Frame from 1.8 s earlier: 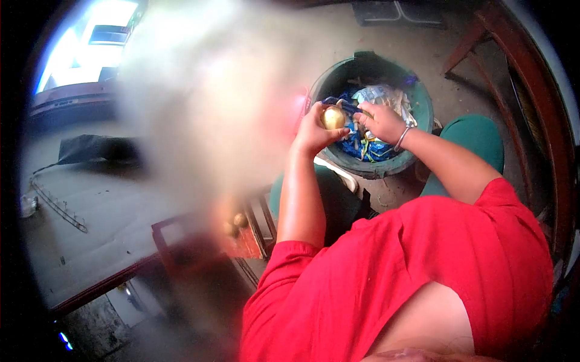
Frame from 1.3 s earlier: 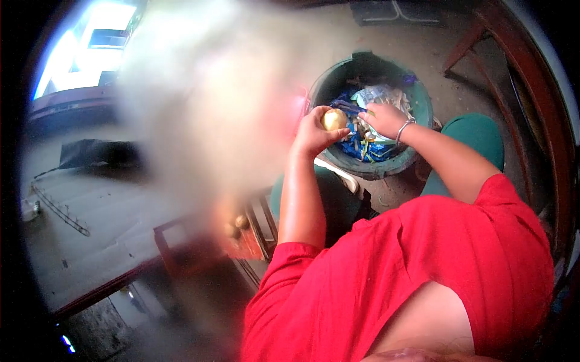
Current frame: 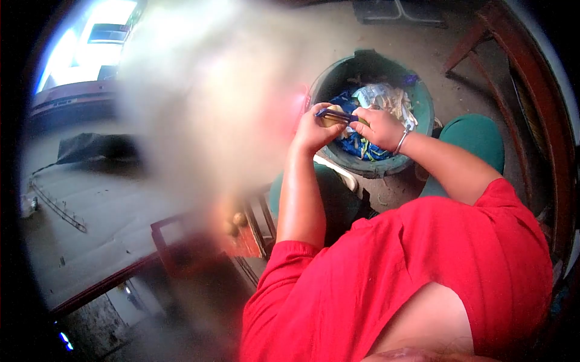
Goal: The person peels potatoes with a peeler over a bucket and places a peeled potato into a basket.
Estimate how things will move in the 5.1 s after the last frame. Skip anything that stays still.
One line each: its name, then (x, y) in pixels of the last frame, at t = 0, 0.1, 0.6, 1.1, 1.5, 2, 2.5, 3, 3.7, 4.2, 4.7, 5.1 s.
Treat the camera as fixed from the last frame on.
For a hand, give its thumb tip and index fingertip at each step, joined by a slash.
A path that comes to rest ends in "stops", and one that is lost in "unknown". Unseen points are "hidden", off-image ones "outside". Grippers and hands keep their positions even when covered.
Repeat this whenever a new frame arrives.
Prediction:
blue peeler with olive handle: (348, 118) (349, 115) (358, 109) (355, 106) (354, 111) (352, 111) (354, 107) (353, 106) (351, 112) (353, 106) stops
left hand: (345, 126)/(334, 107) (345, 124)/(333, 107) (347, 122)/(334, 104) (349, 131)/(333, 99) (349, 126)/(331, 102) (350, 123)/(326, 98) (348, 125)/(328, 101) (352, 127)/(331, 108) (354, 129)/(336, 111) (357, 130)/(339, 107) (354, 126)/(333, 104) (356, 125)/(335, 102)
right hand: (354, 126)/(357, 118) (355, 124)/(358, 116) (358, 115)/(367, 120) (355, 112)/(360, 117) (355, 117)/(361, 121) (354, 119)/(357, 114) (355, 114)/(359, 105) (356, 117)/(357, 110) (356, 121)/(356, 111) (356, 116)/(357, 112) stops

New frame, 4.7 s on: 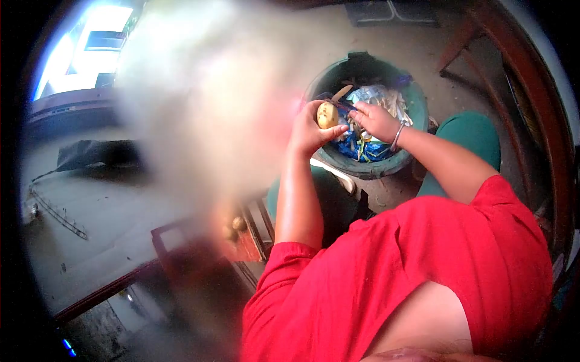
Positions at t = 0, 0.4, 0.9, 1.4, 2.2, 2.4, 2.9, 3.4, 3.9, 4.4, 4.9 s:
blue peeler with olive handle: (346, 108) (348, 108) (350, 104) (343, 118) (344, 116) (347, 106) (345, 118) (345, 114) (353, 102) (347, 110) (343, 123)
right hand: (351, 115)/(353, 114) (351, 116)/(351, 116) (352, 114)/(356, 118) (351, 126)/(351, 119) (349, 126)/(350, 121) (353, 116)/(356, 112) (350, 128)/(349, 121) (349, 126)/(351, 119) (355, 110)/(360, 117) (351, 120)/(355, 120) (349, 131)/(351, 123)

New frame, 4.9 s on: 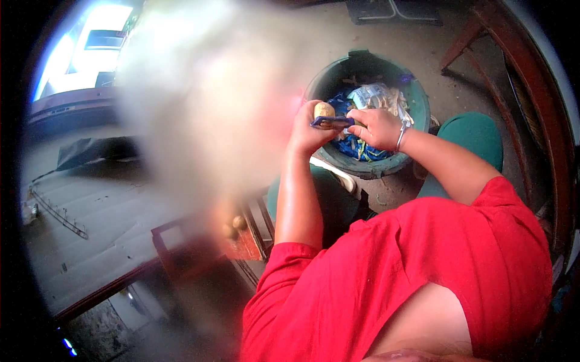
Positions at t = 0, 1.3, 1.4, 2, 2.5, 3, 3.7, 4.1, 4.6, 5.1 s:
blue peeler with olive handle: (343, 122) (346, 113) (346, 114) (349, 109) stops
right hand: (350, 130)/(351, 121) (351, 123)/(355, 115) (351, 123)/(355, 115) (352, 118)/(356, 109) (355, 113)/(361, 113) (357, 118)/(364, 117) (356, 112)/(362, 110) (353, 115)/(359, 110) (353, 115)/(358, 115) (353, 116)/(359, 117)

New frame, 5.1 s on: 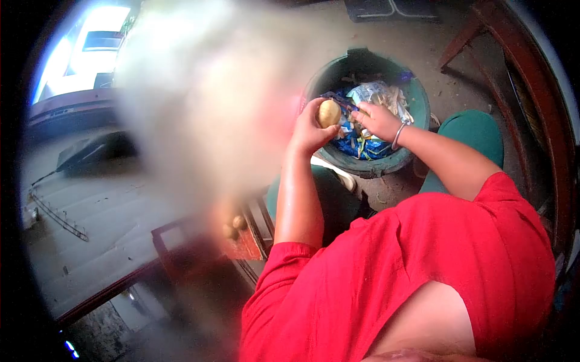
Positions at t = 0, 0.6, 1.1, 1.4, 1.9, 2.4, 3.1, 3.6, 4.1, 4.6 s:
blue peeler with olive handle: (351, 107) (343, 122) (350, 104) (359, 116) (349, 105) (350, 102) (352, 102) (347, 108) (343, 120) (351, 104)
right hand: (352, 115)/(359, 115) (350, 132)/(348, 120) (352, 115)/(355, 106) (357, 122)/(363, 120) (351, 114)/(354, 109) (352, 112)/(354, 105) (354, 113)/(361, 108) (349, 119)/(352, 111) (349, 130)/(348, 118) (352, 114)/(356, 107)

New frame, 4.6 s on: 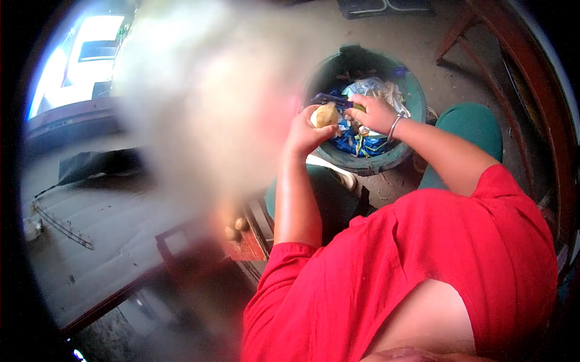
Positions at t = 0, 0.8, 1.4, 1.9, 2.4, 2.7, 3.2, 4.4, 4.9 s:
blue peeler with olive handle: (345, 102) (348, 107) (336, 119) (337, 113) (337, 116) (344, 104) (339, 110) (341, 108) (345, 99)
right hand: (346, 112)/(350, 105) (349, 115)/(356, 113) (340, 127)/(344, 116) (343, 124)/(345, 113) (344, 126)/(344, 114) (345, 113)/(351, 107) (341, 121)/(347, 114) (344, 118)/(348, 109) (347, 110)/(350, 102)

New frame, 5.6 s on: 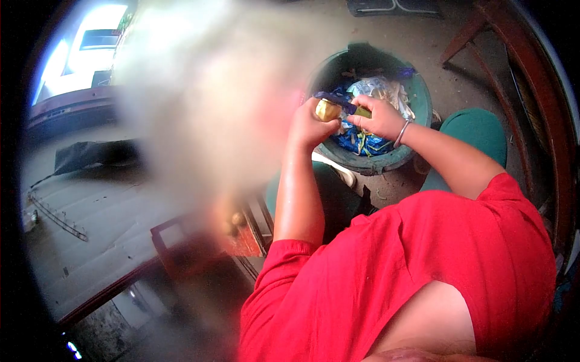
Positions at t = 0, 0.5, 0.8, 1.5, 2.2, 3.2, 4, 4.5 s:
blue peeler with olive handle: (348, 106) (345, 113) (347, 109) (361, 93) (348, 105) (359, 93) (351, 106) (345, 117)
left hand: (337, 122)/(329, 105) (340, 119)/(332, 102) (338, 120)/(336, 109) (337, 118)/(328, 98) (337, 119)/(335, 104) (340, 121)/(329, 100) (350, 117)/(338, 102) (343, 124)/(335, 104)
right hand: (349, 120)/(354, 111) (347, 126)/(351, 114) (348, 121)/(352, 111) (357, 104)/(366, 97) (348, 117)/(349, 110) (353, 104)/(357, 94) (350, 109)/(346, 116) (353, 125)/(348, 115)

